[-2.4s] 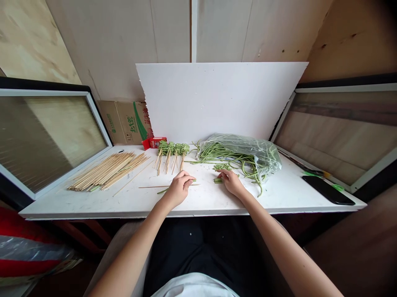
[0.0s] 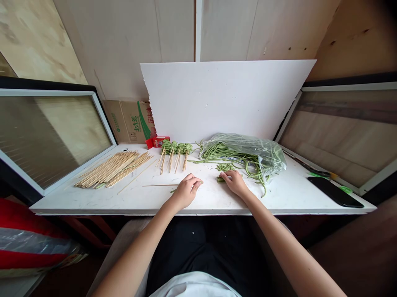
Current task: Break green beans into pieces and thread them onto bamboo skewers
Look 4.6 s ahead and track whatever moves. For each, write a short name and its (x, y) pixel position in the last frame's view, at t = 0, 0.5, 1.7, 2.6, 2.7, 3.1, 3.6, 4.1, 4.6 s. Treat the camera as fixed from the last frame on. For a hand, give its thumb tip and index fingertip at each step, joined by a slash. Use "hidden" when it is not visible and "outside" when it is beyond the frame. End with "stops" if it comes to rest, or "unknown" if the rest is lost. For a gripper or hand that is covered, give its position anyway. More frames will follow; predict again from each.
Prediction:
short green bean piece: (220, 177) (201, 184) (205, 185) (205, 185) hidden hidden hidden hidden hidden
short green bean piece: hidden hidden hidden hidden hidden hidden hidden (221, 176) (202, 185)
left hand: (200, 182)/(204, 183) (201, 186)/(204, 174) (205, 186)/(203, 194) (203, 186)/(203, 192) (201, 184)/(201, 191) (193, 179)/(195, 183) (196, 182)/(198, 187) (194, 183)/(202, 178) (203, 187)/(204, 178)
right hand: (221, 173)/(220, 178) (204, 185)/(203, 182) (205, 184)/(205, 186) (206, 184)/(205, 185) (211, 181)/(211, 183) (224, 171)/(222, 171) (222, 173)/(219, 176) (222, 171)/(219, 173) (203, 185)/(200, 183)

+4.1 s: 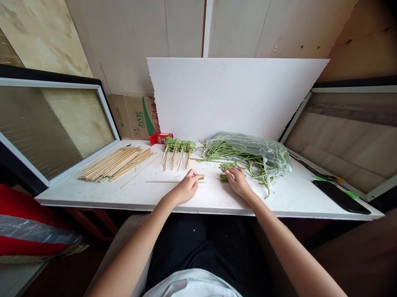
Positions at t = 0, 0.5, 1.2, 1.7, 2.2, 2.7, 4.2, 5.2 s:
short green bean piece: (225, 175) (206, 183) (208, 184) (205, 181) (205, 181) hidden hidden hidden
short green bean piece: hidden hidden hidden hidden (223, 178) (208, 184) (209, 186) hidden
left hand: (198, 181)/(206, 176) (207, 185)/(208, 176) (207, 184)/(207, 191) (202, 181)/(207, 182) (203, 182)/(208, 182) (205, 184)/(208, 176) (208, 185)/(207, 193) (201, 171)/(197, 175)
right hand: (226, 170)/(222, 173) (207, 184)/(205, 181) (207, 182)/(208, 187) (225, 175)/(223, 177) (224, 178)/(225, 179) (209, 187)/(208, 181) (209, 184)/(209, 187) (208, 188)/(208, 179)

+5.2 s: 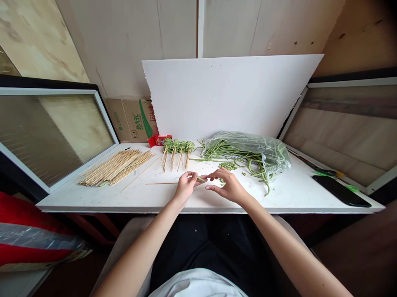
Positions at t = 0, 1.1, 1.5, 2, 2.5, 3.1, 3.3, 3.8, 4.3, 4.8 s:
bamboo skewer with green bean pieces: (176, 182) (177, 184) (177, 184) (176, 184) (176, 183) (176, 183) (175, 183) (177, 182) (177, 183) (183, 177)
left hand: (199, 172)/(196, 176) (208, 183)/(206, 193) (209, 183)/(206, 194) (204, 181)/(207, 184) (205, 185)/(205, 192) (199, 177)/(204, 177) (199, 178)/(203, 174) (209, 186)/(209, 177) (165, 185)/(167, 183) (165, 183)/(169, 184)
right hand: (206, 188)/(206, 179) (209, 181)/(208, 186) (207, 185)/(208, 186) (209, 182)/(206, 181) (212, 184)/(207, 188) (230, 166)/(229, 166) (230, 165)/(230, 165) (206, 189)/(202, 188) (232, 167)/(227, 170) (231, 172)/(230, 175)

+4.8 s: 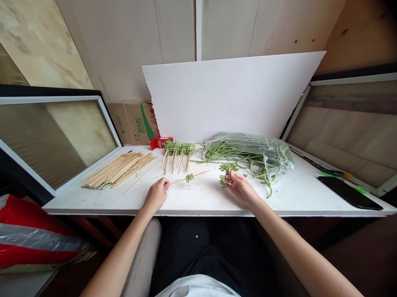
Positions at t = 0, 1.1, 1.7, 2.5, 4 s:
bamboo skewer with green bean pieces: (184, 179) (197, 184) stops
left hand: (166, 185)/(169, 186) (179, 190)/(181, 191) (179, 189)/(181, 191) (178, 191)/(181, 192) (175, 192)/(179, 193)
right hand: (231, 173)/(230, 177) (228, 175)/(225, 178) (228, 174)/(225, 178) (226, 175)/(226, 183) (223, 176)/(221, 177)

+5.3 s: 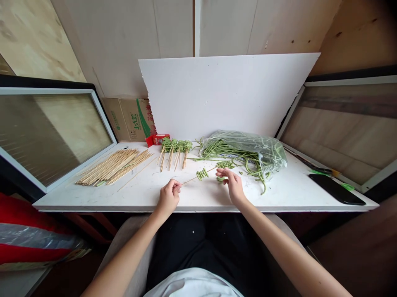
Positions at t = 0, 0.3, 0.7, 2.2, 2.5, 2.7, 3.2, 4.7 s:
short green bean piece: hidden hidden (223, 179) (226, 171) (226, 172) (226, 172) (226, 174) (212, 180)
right hand: (226, 169)/(217, 171) (221, 180)/(219, 180) (221, 180)/(220, 182) (229, 170)/(226, 172) (229, 170)/(225, 173) (229, 171)/(225, 172) (228, 171)/(225, 173) (212, 179)/(213, 183)

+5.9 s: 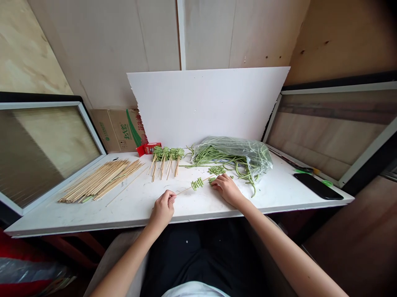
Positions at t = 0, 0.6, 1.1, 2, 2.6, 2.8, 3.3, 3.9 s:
short green bean piece: (212, 182) (219, 177) (218, 177) (216, 177) (215, 178) (215, 178) (213, 179) (204, 184)
right hand: (214, 184)/(211, 186) (218, 176)/(217, 177) unknown

